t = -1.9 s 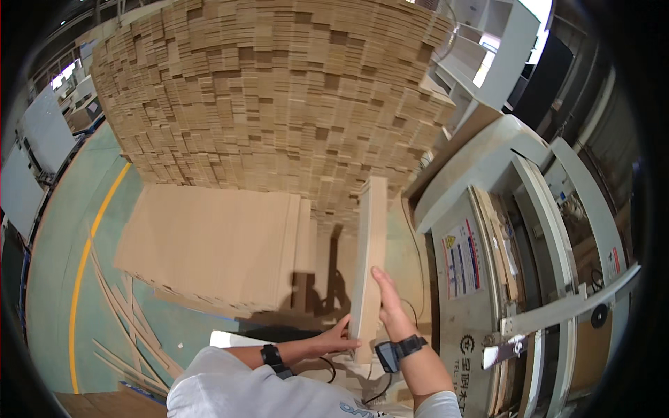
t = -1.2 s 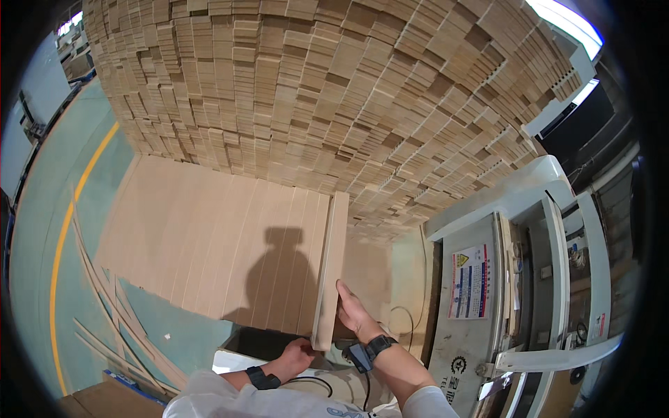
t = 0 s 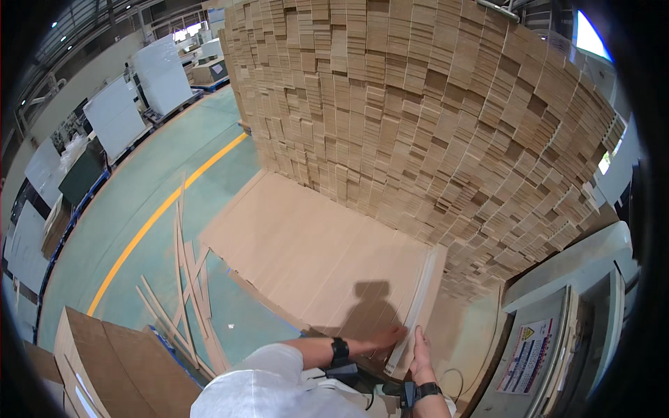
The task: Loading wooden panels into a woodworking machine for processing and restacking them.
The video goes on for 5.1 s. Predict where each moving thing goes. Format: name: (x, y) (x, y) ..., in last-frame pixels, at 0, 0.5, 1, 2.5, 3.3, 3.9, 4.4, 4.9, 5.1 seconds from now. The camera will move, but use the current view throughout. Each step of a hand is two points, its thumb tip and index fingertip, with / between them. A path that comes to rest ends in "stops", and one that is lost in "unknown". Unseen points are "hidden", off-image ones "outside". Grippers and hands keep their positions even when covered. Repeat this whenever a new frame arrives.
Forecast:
bundle of narrow wooden panels: (420, 307) (410, 319) (395, 318) hidden hidden hidden hidden hidden hidden
left hand: (406, 329)/(400, 335) (395, 321)/(404, 301) (385, 321)/(397, 301) (453, 416)/(451, 417) outside outside outside outside outside
right hand: (420, 328)/(412, 327) (406, 338)/(402, 336) (388, 330)/(391, 324) unknown

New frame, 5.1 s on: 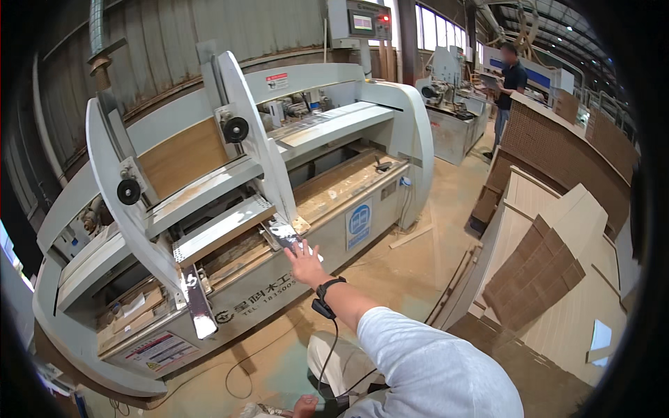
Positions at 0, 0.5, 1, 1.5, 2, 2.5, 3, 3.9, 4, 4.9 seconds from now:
left hand: (323, 399)/(319, 397) (313, 406)/(311, 401) (304, 407)/(306, 403) (303, 405)/(306, 401) (311, 404)/(312, 399) (311, 404)/(312, 402) (325, 393)/(317, 393) (325, 383)/(321, 385) (326, 384)/(322, 386) (326, 389)/(322, 391)
right hand: (295, 266)/(288, 248) (296, 266)/(289, 247) (298, 264)/(290, 247) (297, 264)/(289, 247) (299, 263)/(290, 246) (299, 263)/(291, 246) (304, 267)/(297, 243) (307, 251)/(296, 234) (306, 252)/(295, 235) (304, 264)/(297, 241)

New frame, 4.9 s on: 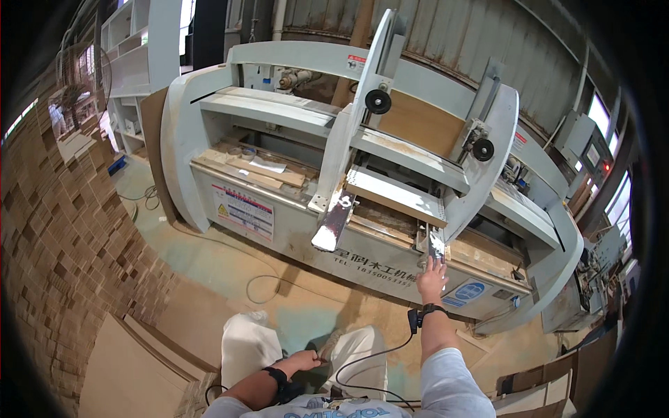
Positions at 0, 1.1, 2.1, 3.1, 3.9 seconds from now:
left hand: (321, 364)/(315, 361) (318, 364)/(310, 360) (320, 362)/(312, 361) (321, 362)/(313, 359) (362, 331)/(361, 331)

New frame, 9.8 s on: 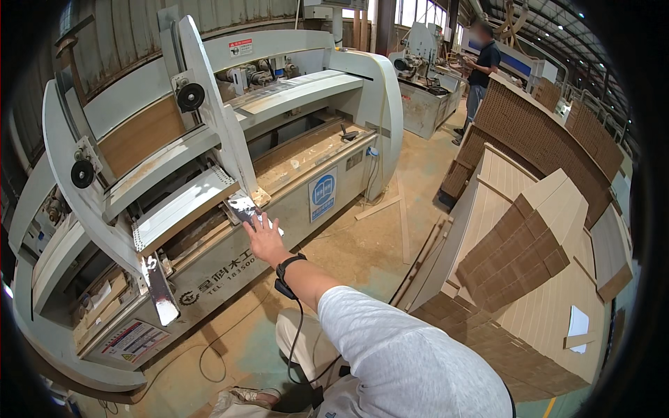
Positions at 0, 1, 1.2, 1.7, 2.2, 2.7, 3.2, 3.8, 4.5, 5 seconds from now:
left hand: (147, 383)/(148, 372) (195, 378)/(196, 372) (219, 377)/(218, 372) (243, 377)/(237, 373) (247, 378)/(240, 373) (246, 379)/(240, 373) (249, 379)/(242, 374) (249, 379)/(242, 374) (251, 383)/(243, 379) (252, 383)/(244, 380)

